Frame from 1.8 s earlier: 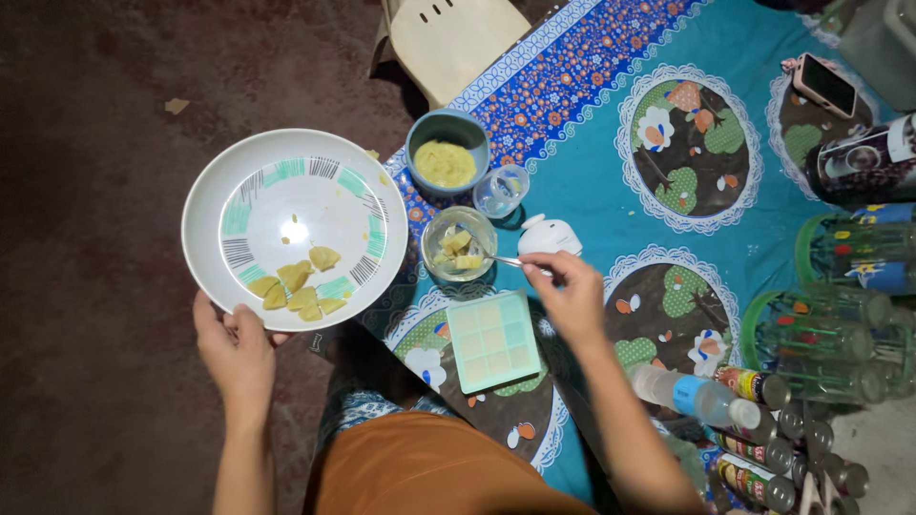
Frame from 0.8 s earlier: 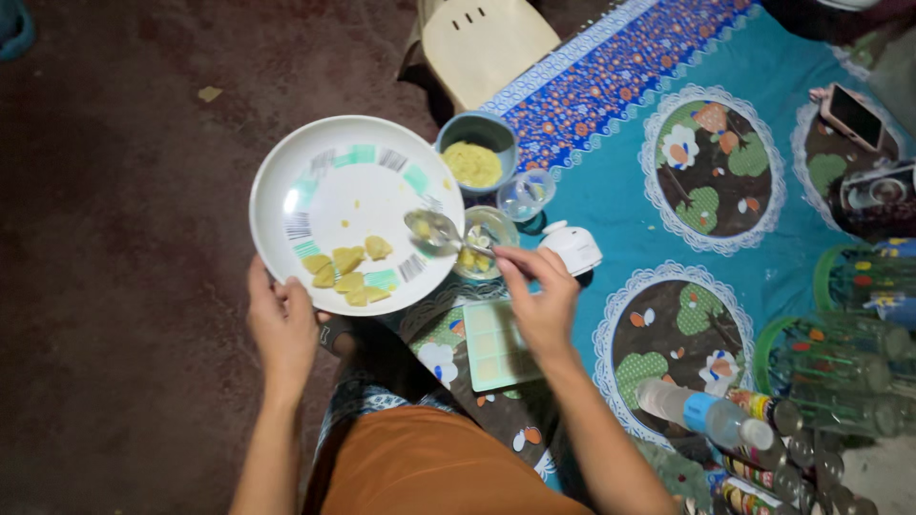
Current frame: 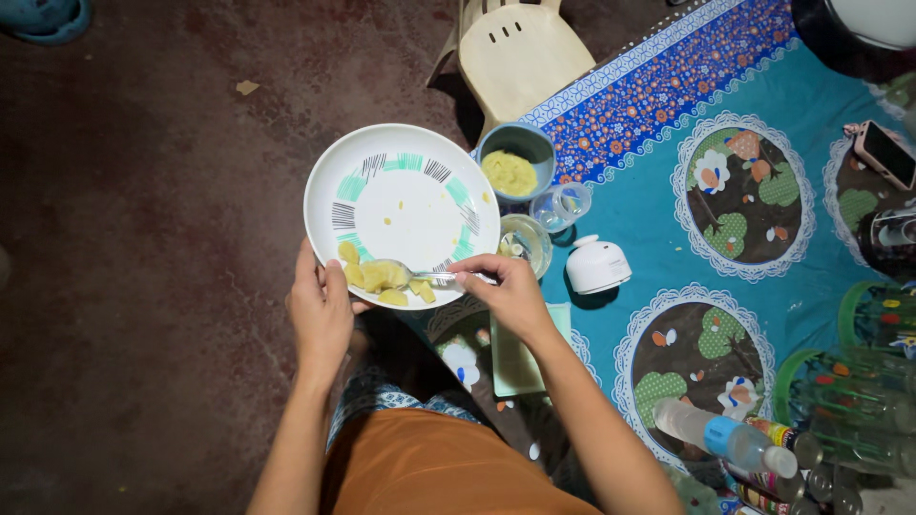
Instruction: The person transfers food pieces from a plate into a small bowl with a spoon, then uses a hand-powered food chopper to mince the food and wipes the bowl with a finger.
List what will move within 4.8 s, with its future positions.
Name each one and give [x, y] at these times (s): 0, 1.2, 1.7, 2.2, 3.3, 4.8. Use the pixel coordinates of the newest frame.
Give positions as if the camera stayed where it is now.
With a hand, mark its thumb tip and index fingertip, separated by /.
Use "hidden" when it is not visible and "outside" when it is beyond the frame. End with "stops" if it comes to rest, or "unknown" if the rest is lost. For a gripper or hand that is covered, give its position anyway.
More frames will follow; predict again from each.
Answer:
white plate with green and black pattern: [402, 216] [383, 205] [422, 231] [403, 217] [416, 197] [405, 196]
metal spoon: [426, 276] [553, 299] [424, 222] [446, 256] [453, 273] [535, 309]
yellow food pieces: [381, 278] [377, 273] [389, 283] [410, 287] [383, 257] [380, 249]
left hand: [332, 261]/[322, 226] [319, 261]/[318, 229] [342, 258]/[346, 225] [320, 246]/[328, 214] [341, 240]/[329, 206] [337, 245]/[337, 214]
right hand: [460, 279]/[453, 270] [572, 316]/[565, 297] [464, 231]/[459, 222] [479, 248]/[469, 241] [481, 277]/[472, 268] [560, 334]/[555, 317]

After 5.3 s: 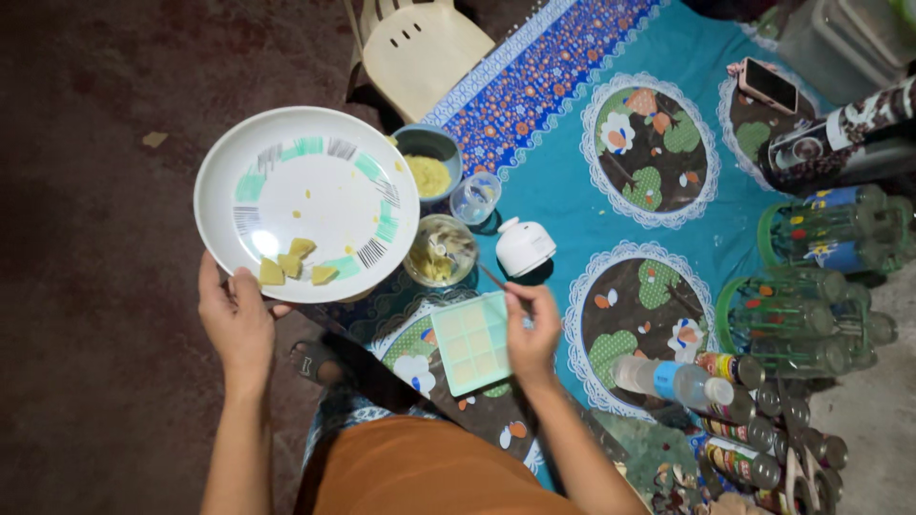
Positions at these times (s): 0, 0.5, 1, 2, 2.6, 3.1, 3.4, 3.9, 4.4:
white plate with green and black pattern: [306, 205] [334, 215] [341, 211] [318, 186] [335, 196] [343, 210] [334, 206] [360, 208] [327, 199]
metal spoon: [487, 272] [372, 258] [396, 278] [499, 272] [477, 261] [380, 248] [432, 231] [414, 271] [476, 252]
yellow food pieces: [292, 263] [308, 271] [327, 277] [290, 246] [303, 252] [347, 281] [358, 270] [354, 277] [429, 249]
left hand: [243, 270]/[230, 236] [257, 268]/[248, 233] [264, 259]/[254, 225] [252, 239]/[253, 211] [263, 239]/[255, 211] [257, 249]/[256, 215] [249, 254]/[241, 218] [282, 250]/[270, 214] [252, 249]/[248, 218]
right hand: [508, 297]/[508, 290] [414, 263]/[405, 256] [440, 272]/[431, 265] [530, 290]/[525, 278] [517, 283]/[512, 269] [426, 228]/[404, 226] [472, 237]/[461, 228] [449, 267]/[438, 262] [518, 259]/[508, 248]

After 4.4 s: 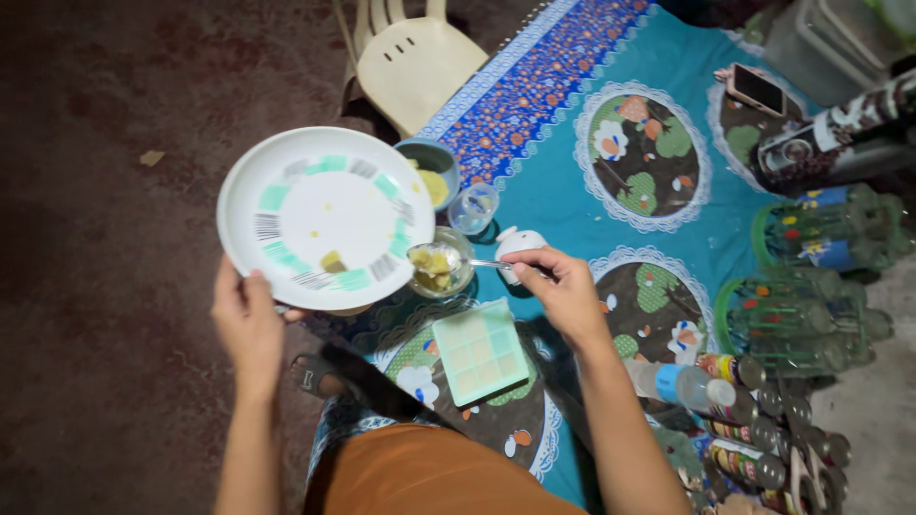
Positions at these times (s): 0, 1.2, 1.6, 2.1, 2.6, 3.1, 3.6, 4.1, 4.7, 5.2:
white plate with green and black pattern: [326, 217] [364, 229] [358, 241] [310, 230] [294, 227] [304, 224] [304, 222] [309, 220] [322, 193] [296, 205]
metal spoon: [477, 263] [421, 242] [421, 292] [489, 260] [485, 292] [475, 291] [463, 276] [466, 274] [476, 294] [487, 295]
left hand: [255, 270]/[249, 239] [282, 264]/[278, 234] [277, 273]/[276, 240] [235, 283]/[237, 254] [214, 283]/[215, 248] [221, 281]/[219, 247] [218, 277]/[217, 240] [224, 277]/[225, 242] [229, 242]/[240, 217] [206, 265]/[211, 234]
right hand: [518, 269]/[508, 259] [458, 246]/[449, 237] [456, 284]/[445, 277] [528, 269]/[520, 257] [521, 313]/[501, 297] [510, 305]/[491, 290] [491, 295]/[472, 277] [499, 301]/[477, 278] [502, 309]/[500, 306] [509, 308]/[507, 306]

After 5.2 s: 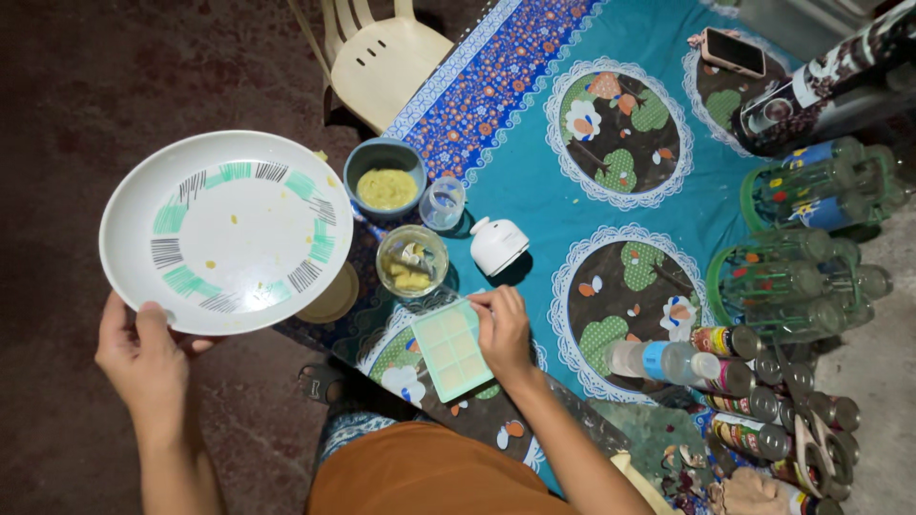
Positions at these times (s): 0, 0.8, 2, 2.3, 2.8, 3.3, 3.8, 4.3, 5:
white plate with green and black pattern: [226, 232] [303, 159] [513, 172] stops
metal spoon: [455, 293] [483, 276] [527, 212] stops
small clear plastic cup: [442, 205] [442, 205] [442, 205] [437, 214] [467, 243] [436, 289] [432, 296] [428, 298] [413, 288]
left hand: [151, 301]/[155, 269] [219, 207]/[227, 182] [323, 134]/[314, 88] [257, 227]/[233, 184] [284, 237]/[272, 193] [276, 229]/[275, 192] [276, 223]/[275, 187] [275, 223]/[276, 188] [282, 225]/[284, 192]
right hand: [478, 304]/[476, 303] [497, 306]/[495, 293] [441, 258]/[438, 198] [437, 255]/[429, 202] [461, 285]/[467, 219] [441, 319]/[448, 271] [441, 329]/[438, 278] [439, 330]/[433, 279] [422, 322]/[417, 268]

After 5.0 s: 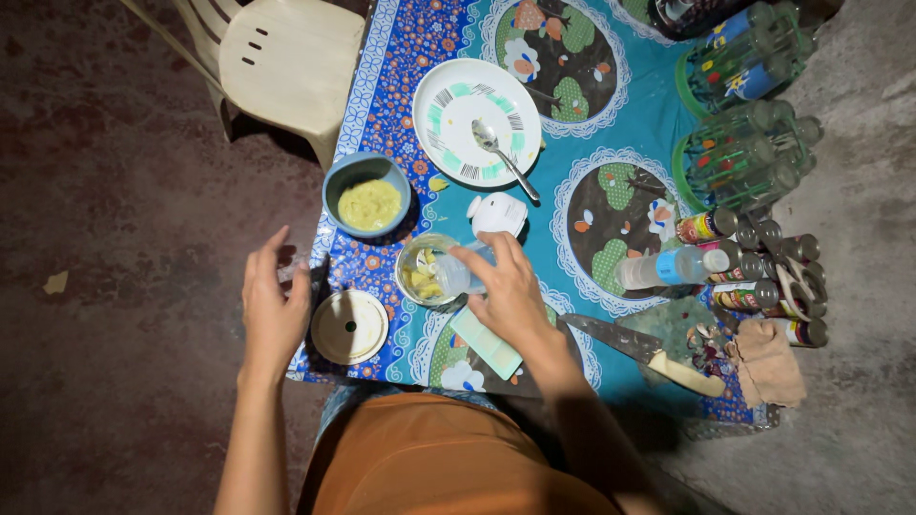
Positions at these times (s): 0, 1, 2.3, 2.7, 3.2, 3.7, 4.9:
small clear plastic cup: [462, 270] [494, 266] [550, 248] stops
round white chopper lid: [349, 326] [349, 326] [383, 311] [381, 314] [474, 281] [438, 269] [425, 279]
left hand: [300, 264]/[285, 230] [334, 262]/[319, 224] [399, 351]/[344, 276] [398, 352]/[349, 270] [508, 331]/[403, 230] [416, 325]/[278, 236] [379, 249]/[345, 206]
right hand: [474, 295]/[454, 250] [495, 292]/[494, 240] [477, 319]/[462, 289] [438, 337]/[421, 323] [519, 305]/[461, 228] [444, 315]/[429, 217] [498, 215]/[499, 175]

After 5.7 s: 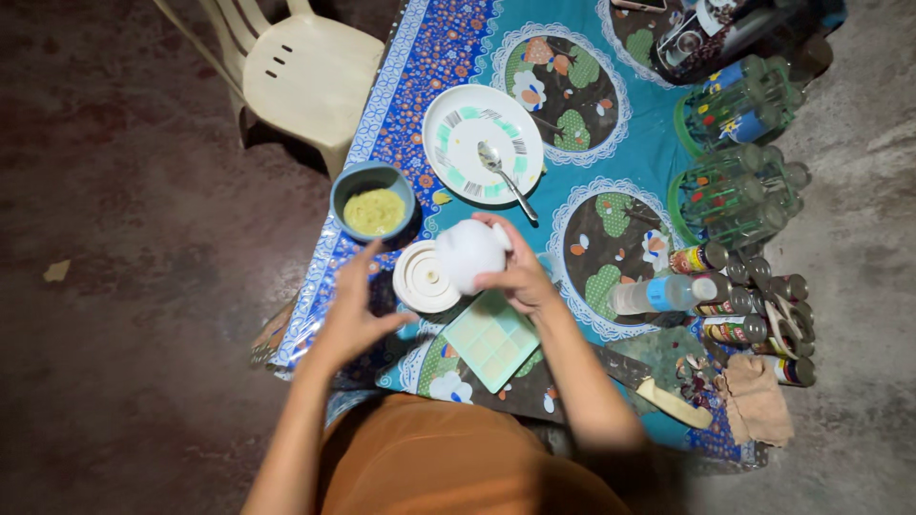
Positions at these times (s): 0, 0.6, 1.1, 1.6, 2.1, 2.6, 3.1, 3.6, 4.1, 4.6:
white chopper motor top: [472, 256] [428, 282] [436, 274] [454, 270] [442, 273] [436, 274] [430, 278] [436, 283] [438, 280] [435, 268]
left hand: [412, 316]/[371, 238] [442, 319]/[368, 248] [446, 338]/[374, 240] [476, 299]/[419, 216] [476, 303]/[410, 223] [331, 290]/[286, 252] [347, 270]/[338, 250] [385, 273]/[371, 258] [442, 272]/[401, 241] [441, 261]/[395, 234]
right hand: [476, 283]/[473, 222] [450, 317]/[414, 264] [454, 264]/[444, 223] [493, 233]/[463, 224] [451, 268]/[447, 237] [453, 266]/[469, 232] [449, 269]/[468, 240] [456, 275]/[479, 249] [457, 273]/[482, 248] [496, 286]/[488, 259]

